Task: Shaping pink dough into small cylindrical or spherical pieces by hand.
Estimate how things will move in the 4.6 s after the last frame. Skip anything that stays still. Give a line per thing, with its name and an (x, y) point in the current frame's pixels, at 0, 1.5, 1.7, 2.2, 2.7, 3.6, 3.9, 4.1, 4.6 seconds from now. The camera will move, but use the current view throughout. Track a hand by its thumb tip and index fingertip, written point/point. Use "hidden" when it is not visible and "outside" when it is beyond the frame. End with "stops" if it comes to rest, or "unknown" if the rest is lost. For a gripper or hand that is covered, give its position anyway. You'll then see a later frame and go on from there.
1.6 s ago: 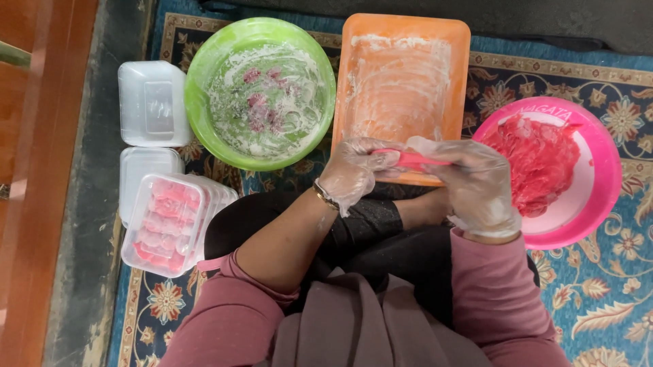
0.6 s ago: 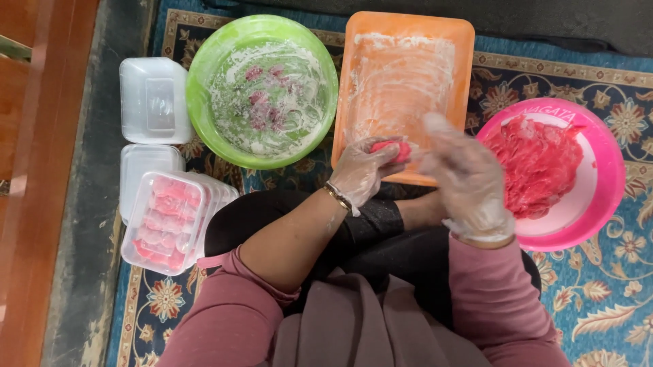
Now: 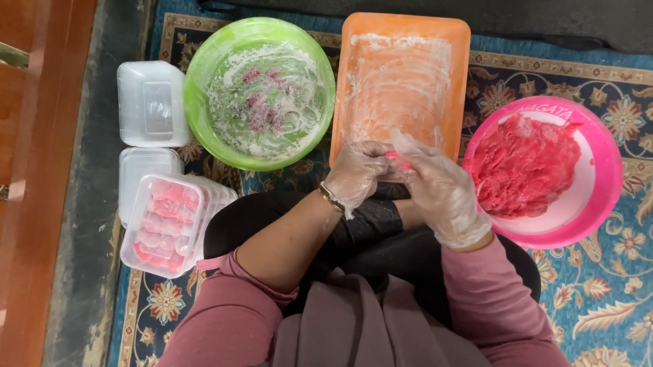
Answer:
small piece of pink dough: (398, 160) (407, 147) (401, 162) (413, 154) (426, 137) (398, 163) (405, 160) (409, 156) (423, 141)
left hand: (400, 157)/(398, 151) (406, 145)/(408, 134) (403, 152)/(401, 147) (397, 149)/(394, 142) (380, 134)/(385, 127) (404, 152)/(401, 152) (401, 155)/(398, 150) (398, 151)/(394, 145) (393, 140)/(391, 138)
right hand: (404, 173)/(399, 152) (392, 163)/(410, 118) (390, 161)/(385, 147) (418, 170)/(429, 154) (460, 139)/(471, 135) (392, 163)/(391, 144) (410, 168)/(395, 150) (426, 168)/(420, 155) (433, 142)/(449, 134)

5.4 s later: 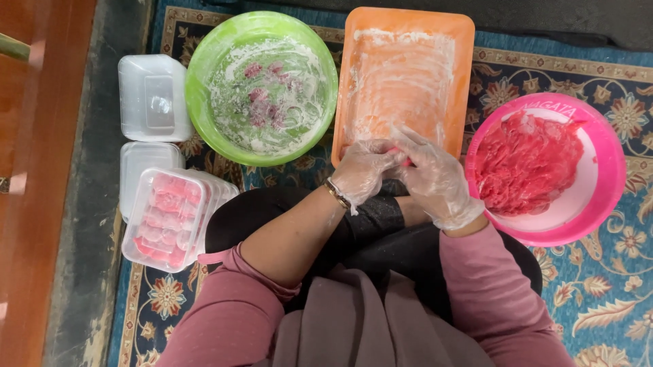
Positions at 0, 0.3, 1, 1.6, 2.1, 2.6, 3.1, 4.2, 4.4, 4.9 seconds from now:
small piece of pink dough: (400, 157) (409, 155) (423, 140) (399, 165) (409, 159) (427, 146) hidden (407, 151) (418, 145) (384, 142)
left hand: (405, 146)/(402, 148) (404, 151)/(402, 143) (380, 137)/(398, 135) (409, 150)/(408, 152) (410, 161)/(407, 155) (384, 137)/(391, 134) (384, 147)/(412, 140) (392, 138)/(391, 135) (390, 135)/(390, 130) (402, 146)/(395, 128)
right hand: (398, 163)/(393, 137) (404, 164)/(409, 145) (423, 142)/(432, 134) (381, 180)/(395, 134) (399, 172)/(404, 153) (446, 155)/(454, 138) (383, 161)/(392, 130) (426, 161)/(427, 144) (444, 146)/(442, 137) (400, 168)/(410, 118)

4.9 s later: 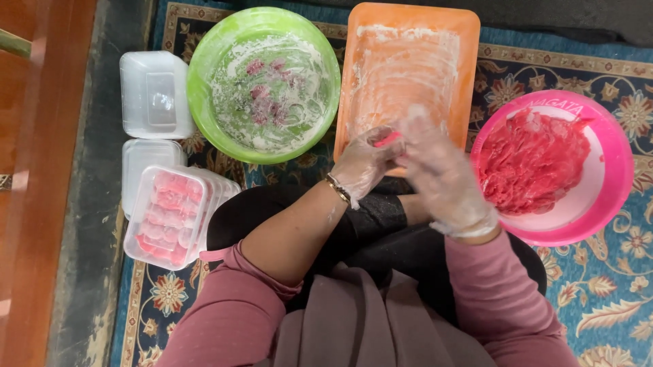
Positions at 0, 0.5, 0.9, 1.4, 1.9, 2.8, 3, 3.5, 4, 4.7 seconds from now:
small piece of pink dough: (388, 139) (403, 162) (437, 139) (435, 134) (447, 142) (419, 143) (426, 141) (412, 147) (418, 149) (428, 142)
left hand: (405, 143)/(399, 124) (394, 135)/(414, 123) (371, 125)/(403, 109) (385, 120)/(399, 107) (378, 120)/(394, 98) (329, 100)/(311, 83) (316, 98)/(287, 80) (322, 102)/(311, 71) (283, 94)/(280, 74) (376, 110)/(413, 106)
right hand: (404, 166)/(414, 114) (395, 162)/(393, 146) (419, 143)/(426, 126) (430, 136)/(438, 118) (444, 125)/(452, 116) (417, 148)/(421, 117) (422, 144)/(427, 113) (410, 149)/(411, 121) (416, 150)/(413, 127) (441, 170)/(441, 122)

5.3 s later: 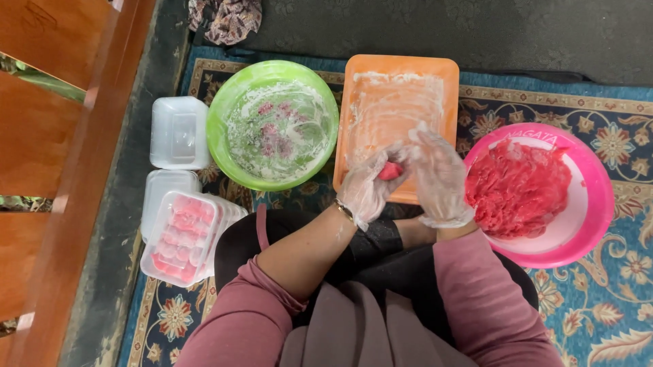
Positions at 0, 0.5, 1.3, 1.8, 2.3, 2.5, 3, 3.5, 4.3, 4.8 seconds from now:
small piece of pink dough: (390, 170) (373, 175) (389, 164) (399, 157) (380, 157) (383, 159) (391, 162) (398, 166) (388, 172) (402, 159)
left hand: (383, 155)/(396, 146) (327, 129)/(371, 119) (332, 130)/(377, 124) (357, 137)/(401, 139) (343, 178)/(358, 135) (354, 170)/(385, 139) (360, 141)/(389, 133) (387, 158)/(398, 156) (388, 170)/(381, 168) (369, 155)/(366, 150)
right hand: (410, 153)/(417, 131) (360, 183)/(358, 152) (376, 179)/(390, 134) (404, 150)/(403, 126) (372, 170)/(374, 140) (373, 172)/(383, 136) (387, 169)/(395, 132) (389, 169)/(401, 131) (393, 177)/(390, 159) (433, 160)/(434, 147)

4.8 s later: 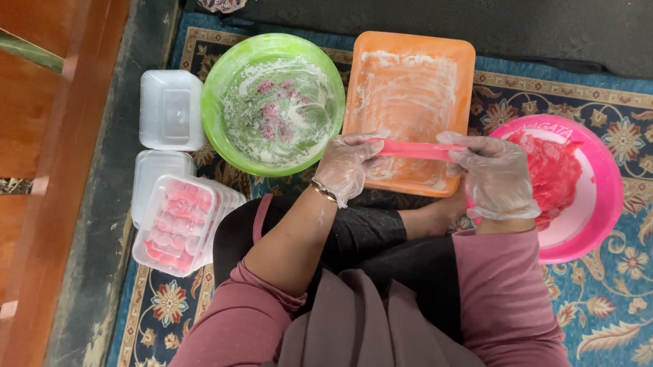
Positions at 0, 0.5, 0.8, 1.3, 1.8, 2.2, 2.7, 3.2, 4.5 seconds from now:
small piece of pink dough: (418, 150) (390, 153) (401, 154) (411, 160) (414, 153) (426, 149) (398, 156) (407, 165) (396, 160)
left hand: (382, 144)/(380, 139) (409, 157)/(403, 148) (404, 155)/(402, 148) (400, 161)/(396, 152) (389, 151)/(392, 143) (397, 148)/(396, 135) (406, 159)/(399, 147) (406, 166)/(398, 149) (409, 160)/(407, 151)
right hand: (453, 153)/(454, 139) (396, 169)/(396, 157) (412, 161)/(420, 137) (424, 171)/(429, 154) (449, 159)/(450, 146) (423, 153)/(438, 134) (425, 156)/(436, 128) (413, 167)/(416, 159) (397, 169)/(394, 150)

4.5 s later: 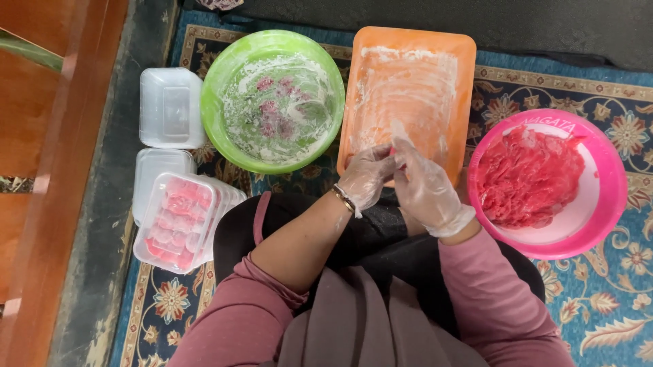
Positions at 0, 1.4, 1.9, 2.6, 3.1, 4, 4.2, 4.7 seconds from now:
small piece of pink dough: (395, 156) hidden hidden hidden (406, 168) (400, 165) (397, 163) (390, 159)
left hand: (408, 155)/(406, 147) (394, 164)/(414, 148) (402, 174)/(408, 156) (343, 123)/(404, 131) (367, 137)/(422, 151) (397, 141)/(411, 140) (380, 129)/(404, 131) (382, 127)/(408, 137)
right hand: (397, 165)/(393, 146) (365, 166)/(378, 134) (385, 163)/(402, 122) (351, 197)/(362, 146) (380, 174)/(393, 123) (447, 145)/(435, 119) (376, 175)/(372, 159) (390, 168)/(393, 137)

